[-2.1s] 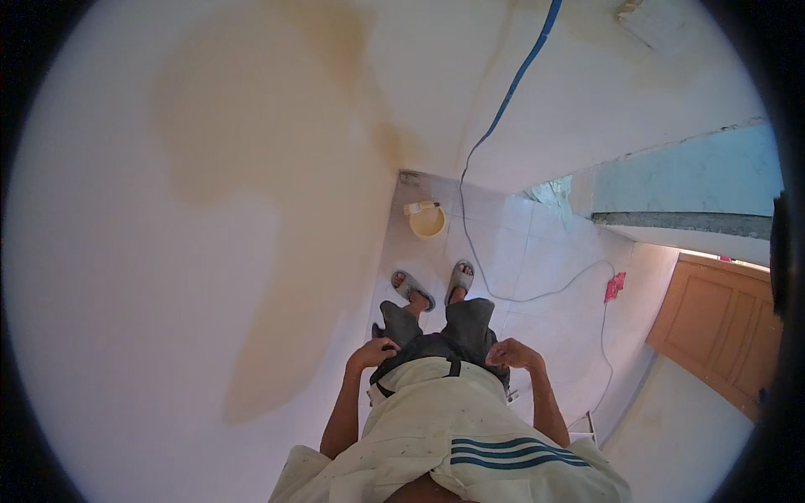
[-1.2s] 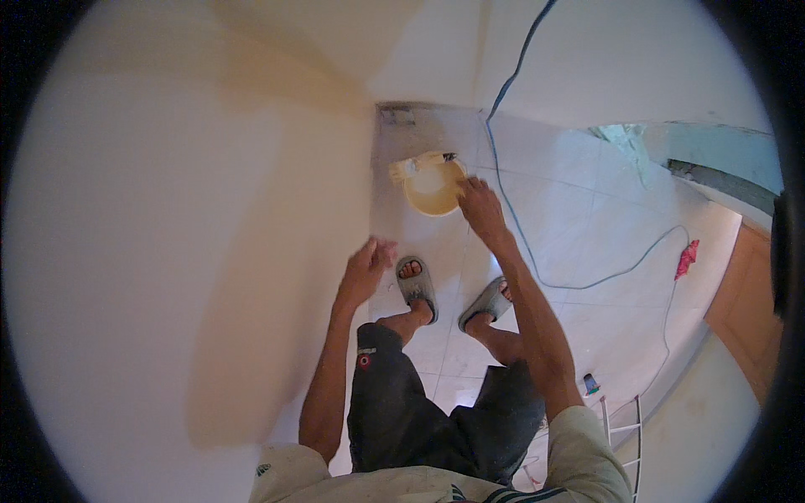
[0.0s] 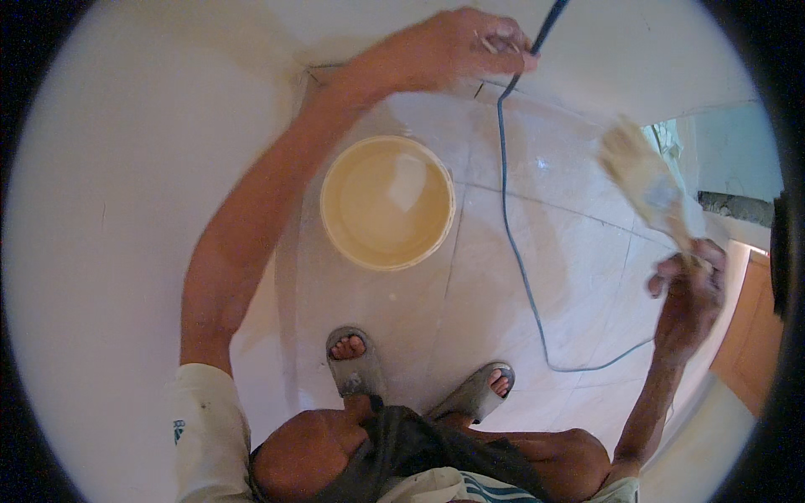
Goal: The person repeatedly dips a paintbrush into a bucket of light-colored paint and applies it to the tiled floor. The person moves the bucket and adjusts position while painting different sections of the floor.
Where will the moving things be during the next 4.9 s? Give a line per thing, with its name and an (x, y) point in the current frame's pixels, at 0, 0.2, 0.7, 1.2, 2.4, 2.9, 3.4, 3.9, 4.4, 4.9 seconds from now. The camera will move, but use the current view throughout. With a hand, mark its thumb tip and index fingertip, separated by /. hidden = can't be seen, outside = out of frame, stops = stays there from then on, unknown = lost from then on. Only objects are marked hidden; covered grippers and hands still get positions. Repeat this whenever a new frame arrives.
paintbrush with black-tipped wooden handle: (660, 199) (723, 207) (471, 174) (358, 56) (421, 80) (484, 101) (488, 108) (501, 109) (352, 6) (330, 16)
blue electrical cable: (517, 75) (487, 117) (532, 335) (561, 252) (540, 279) (384, 213) (224, 181) (408, 252) (438, 279) (401, 289)
left hand: (536, 68)/(531, 62) (539, 129)/(536, 107) (544, 356)/(562, 316) (561, 309)/(577, 251) (535, 331)/(561, 274) (473, 237)/(454, 212) (396, 202)/(390, 180) (459, 276)/(458, 249) (447, 308)/(449, 274) (429, 319)/(427, 277)
right hand: (700, 264)/(689, 240) (751, 261)/(742, 232) (591, 136)/(583, 125) (430, 22)/(433, 33) (503, 36)/(489, 50) (549, 92)/(534, 90) (542, 103)/(529, 103) (559, 119)/(544, 111) (423, 2)/outside (392, 13)/(351, 11)

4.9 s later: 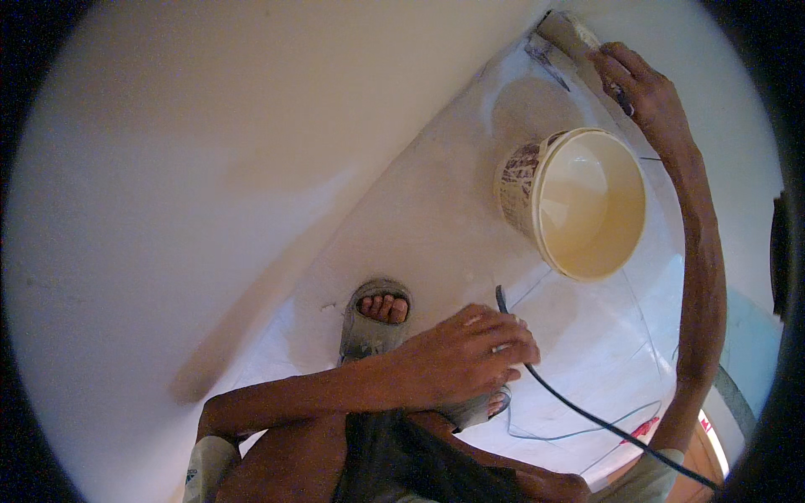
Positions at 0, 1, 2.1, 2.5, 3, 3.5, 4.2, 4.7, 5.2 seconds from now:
paintbrush with black-tipped wooden handle: (591, 50) (665, 265) (664, 283) (655, 248) (662, 264) (655, 256) (628, 211) (648, 239) (663, 299)
blue electrical cable: (526, 363) (482, 250) (415, 306) (407, 304) (409, 305) (410, 304) (403, 306) stops
left hand: (504, 376)/(529, 349) (463, 194)/(488, 224) (423, 327)/(398, 294) (415, 318)/(391, 291) (419, 322)/(392, 293) (418, 322)/(392, 294) (408, 319)/(392, 293) (412, 323)/(386, 294) (410, 322)/(385, 294)
right hand: (620, 85)/(597, 54) (668, 276)/(667, 272) (663, 291)/(660, 290) (653, 259)/(652, 256) (661, 274)/(660, 271) (655, 263)/(654, 262) (632, 218)/(628, 215) (643, 243)/(642, 239) (664, 289)/(668, 288)

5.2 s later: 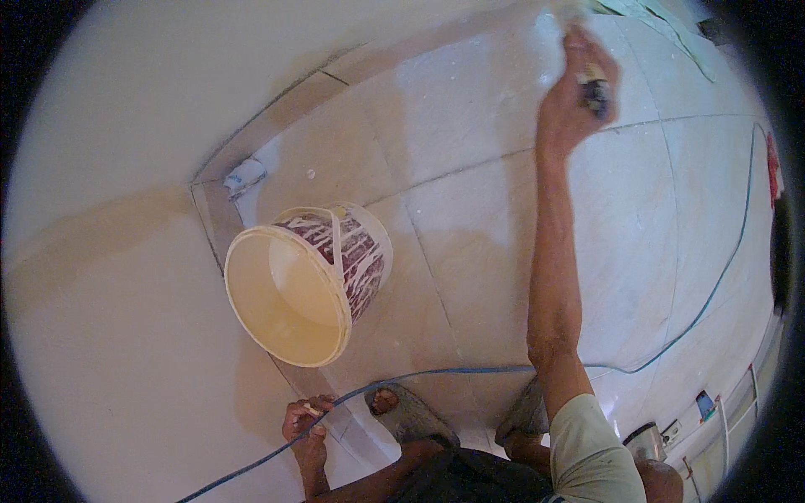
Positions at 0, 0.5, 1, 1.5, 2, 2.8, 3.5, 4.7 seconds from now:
paintbrush with black-tipped wooden handle: (582, 53) (592, 44) (580, 33) (331, 120) (349, 115) (273, 295) hidden (253, 323)
blue electrical cable: (322, 416) (322, 417) (321, 417) (321, 417) (308, 424) (320, 402) (422, 415) (334, 380)
left hand: (324, 426)/(314, 410) (323, 423)/(316, 414) (319, 427)/(314, 413) (321, 425)/(312, 413) (317, 426)/(312, 414) (339, 395)/(328, 390) (497, 368)/(467, 303) (155, 412)/(154, 374)
right hand: (563, 43)/(565, 33) (594, 55)/(595, 48) (595, 39)/(591, 33) (345, 137)/(335, 132) (379, 123)/(379, 108) (278, 309)/(271, 282) unknown

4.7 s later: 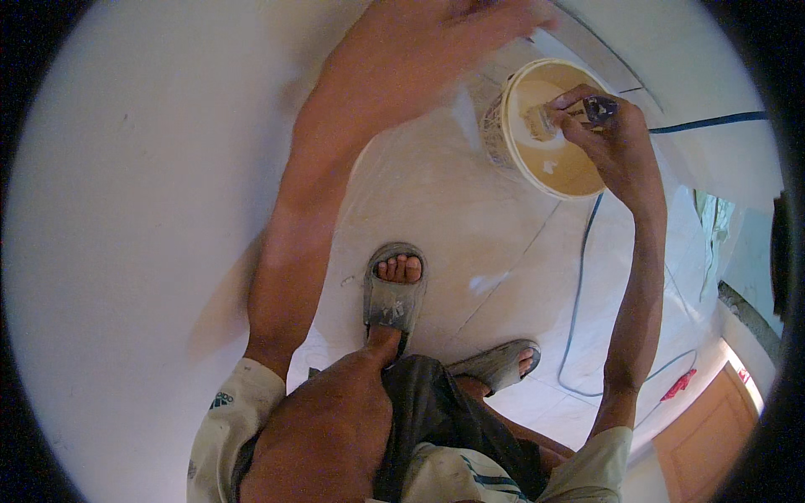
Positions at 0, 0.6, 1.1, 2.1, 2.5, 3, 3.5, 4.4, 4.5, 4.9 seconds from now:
paintbrush with black-tipped wooden handle: (566, 116) (600, 129) (618, 180) (678, 263) (674, 181) (644, 119) (603, 87) (649, 144) (670, 177) (634, 102)
blue electrical cable: (596, 205) (596, 205) (596, 205) (704, 138) (316, 353) (298, 358) (293, 333) (287, 330) (290, 327) (293, 317)
right hand: (563, 114)/(566, 111) (613, 130)/(606, 125) (647, 189)/(628, 178) (692, 285)/(687, 265) (680, 201)/(679, 187) (648, 132)/(645, 127) (604, 92)/(605, 91) (649, 140)/(650, 141) (672, 176)/(672, 178) (635, 108)/(637, 110)

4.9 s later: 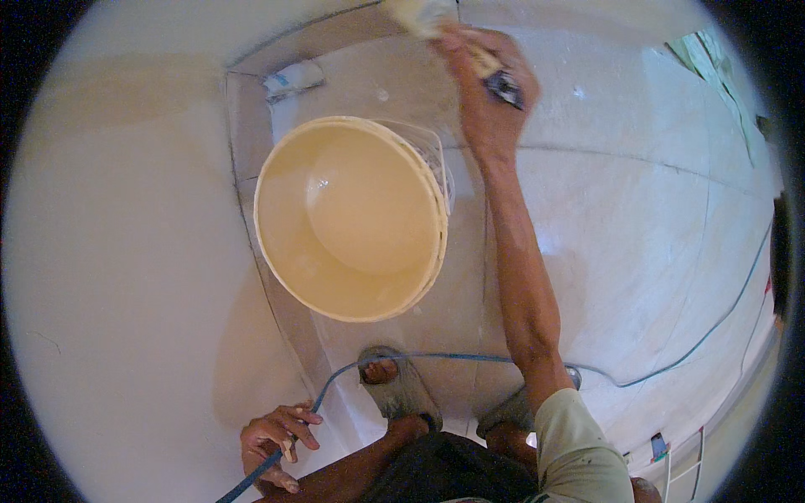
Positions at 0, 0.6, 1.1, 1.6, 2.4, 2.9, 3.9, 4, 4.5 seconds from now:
paintbrush with black-tipped wooden handle: (450, 35) (536, 45) (458, 33) (542, 44) (686, 134) (755, 333) hidden hidden (312, 226)
blue electrical cable: (304, 424) (302, 422) (303, 419) (298, 412) (280, 315) (270, 294) (503, 324) (525, 303) (436, 301)
left hand: (291, 488)/(281, 451) (285, 495)/(274, 458) (283, 486)/(274, 446) (272, 449)/(275, 416) (225, 309)/(255, 261) (248, 273)/(289, 234) (537, 370)/(497, 291) (561, 357)/(520, 267) (417, 318)/(422, 285)
right hand: (458, 42)/(465, 40) (513, 39)/(513, 26) (454, 56)/(451, 39) (540, 64)/(541, 49) (699, 173)/(701, 152) unknown

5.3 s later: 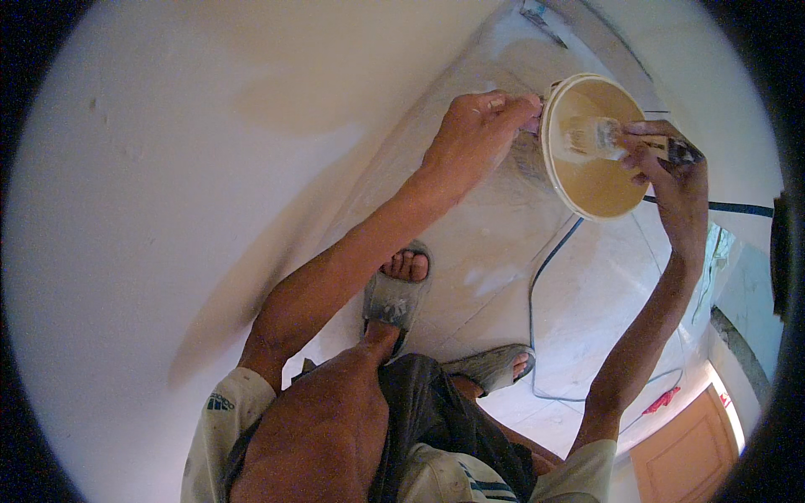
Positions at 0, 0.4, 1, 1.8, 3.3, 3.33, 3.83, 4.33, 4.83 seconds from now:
paintbrush with black-tipped wooden handle: (619, 141) (615, 147) (662, 178) (652, 117) (587, 21) (568, 12) (552, 4) outside (564, 5)
cream plastic paint bucket: (586, 147) (589, 151) (585, 144) (503, 164) (506, 181) (498, 178) (501, 184) (492, 184) (488, 186)
left hand: (532, 102)/(531, 121) (544, 105)/(535, 123) (498, 85)/(514, 112) (371, 171)/(398, 191) (395, 206)/(404, 212) (394, 205)/(403, 211) (394, 205)/(402, 209) (390, 206)/(398, 209) (387, 208)/(392, 211)
right hand: (636, 137)/(629, 133) (625, 147)/(618, 144) (690, 170)/(677, 164) (679, 151)/(670, 134) (564, 56)/(561, 36) (556, 52)/(553, 31) (540, 47)/(538, 25) (541, 39)/(539, 24) (546, 46)/(545, 31)

